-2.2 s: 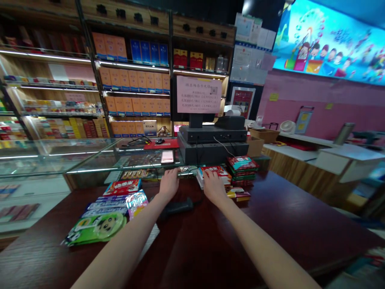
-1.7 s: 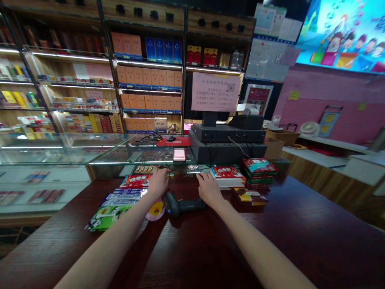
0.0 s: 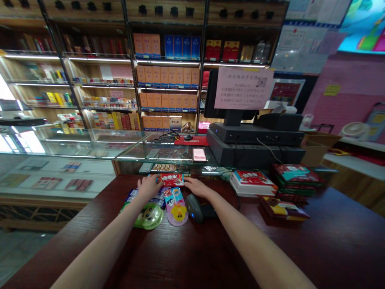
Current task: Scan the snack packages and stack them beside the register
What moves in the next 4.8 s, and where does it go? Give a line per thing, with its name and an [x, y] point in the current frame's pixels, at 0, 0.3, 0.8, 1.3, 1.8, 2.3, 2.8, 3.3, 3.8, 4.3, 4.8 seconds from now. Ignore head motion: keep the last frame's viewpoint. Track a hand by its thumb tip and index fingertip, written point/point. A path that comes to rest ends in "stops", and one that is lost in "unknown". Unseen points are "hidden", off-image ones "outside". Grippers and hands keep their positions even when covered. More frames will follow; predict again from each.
red snack box: [170, 179] [173, 179] [184, 182] [199, 182] [205, 180] [209, 179] [213, 181] [212, 183] [208, 182] [207, 183] [205, 184]
left hand: [161, 182]/[159, 178] [164, 182]/[163, 178] [171, 184]/[172, 179] [181, 189]/[184, 179] [186, 186]/[188, 182] [188, 187]/[188, 174] [188, 188]/[193, 174] [189, 189]/[195, 177] [187, 189]/[191, 178] [185, 189]/[190, 171] [184, 190]/[190, 174]
right hand: [185, 183]/[180, 180] [186, 184]/[182, 183] [198, 187]/[193, 185] [213, 192]/[208, 185] [220, 194]/[215, 184] [224, 187]/[220, 183] [228, 183]/[224, 179] [226, 183]/[225, 180] [218, 196]/[221, 174] stops

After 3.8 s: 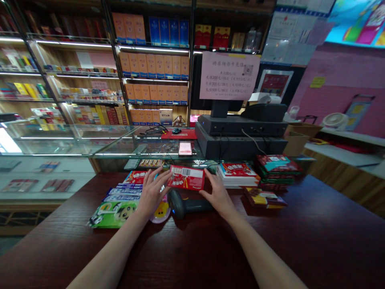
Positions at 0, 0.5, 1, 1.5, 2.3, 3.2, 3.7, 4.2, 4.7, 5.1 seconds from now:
red snack box: [187, 177] [184, 179] [183, 179] [172, 174] [167, 173] [167, 173] [168, 174] [176, 176] [181, 177] [181, 177]
black handheld barcode scanner: [186, 206] [186, 206] [186, 206] [186, 206] [189, 196] [186, 202] stops
left hand: [169, 185]/[173, 173] [167, 186]/[170, 166] [166, 187]/[171, 169] [157, 183]/[161, 165] [150, 182]/[155, 165] [151, 182]/[156, 165] [151, 182]/[156, 165] [159, 183]/[164, 166] [162, 183]/[169, 168] [162, 183]/[168, 168]
right hand: [202, 190]/[204, 168] [202, 188]/[201, 168] [200, 188]/[201, 168] [192, 216]/[188, 184] [192, 205]/[189, 188] [191, 212]/[186, 195] [190, 215]/[185, 197] [199, 188]/[199, 174] [197, 188]/[196, 174] [197, 189]/[195, 174]

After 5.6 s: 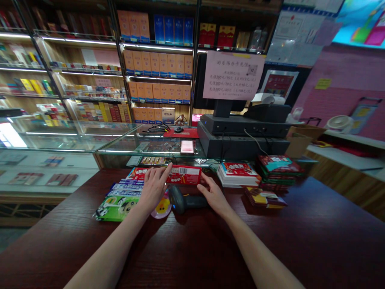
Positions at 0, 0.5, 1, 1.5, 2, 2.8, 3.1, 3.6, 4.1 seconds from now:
red snack box: [183, 174] [184, 172] [186, 172] [187, 174] [187, 172] [188, 172] [190, 171] [194, 167] [211, 166]
left hand: [165, 183]/[171, 164] [168, 179]/[167, 163] [169, 179]/[170, 167] [170, 178]/[169, 172] [172, 178]/[169, 178] [173, 181]/[170, 175] [172, 182]/[175, 174] [176, 182]/[182, 172] [192, 182]/[200, 174]
right hand: [199, 185]/[198, 172] [200, 183]/[202, 169] [201, 182]/[201, 171] [203, 179]/[201, 174] [204, 179]/[204, 177] [205, 182]/[203, 177] [208, 180]/[204, 175] [212, 177]/[208, 172] [230, 176]/[225, 171]

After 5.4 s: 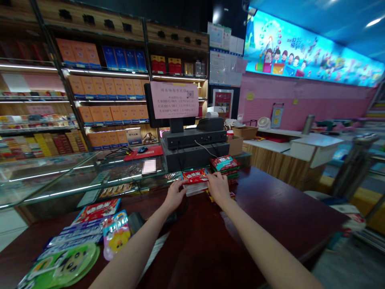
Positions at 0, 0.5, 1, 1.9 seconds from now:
right hand: [210, 180]/[206, 179] [210, 180]/[206, 174] [210, 183]/[206, 173] [202, 184]/[197, 177]

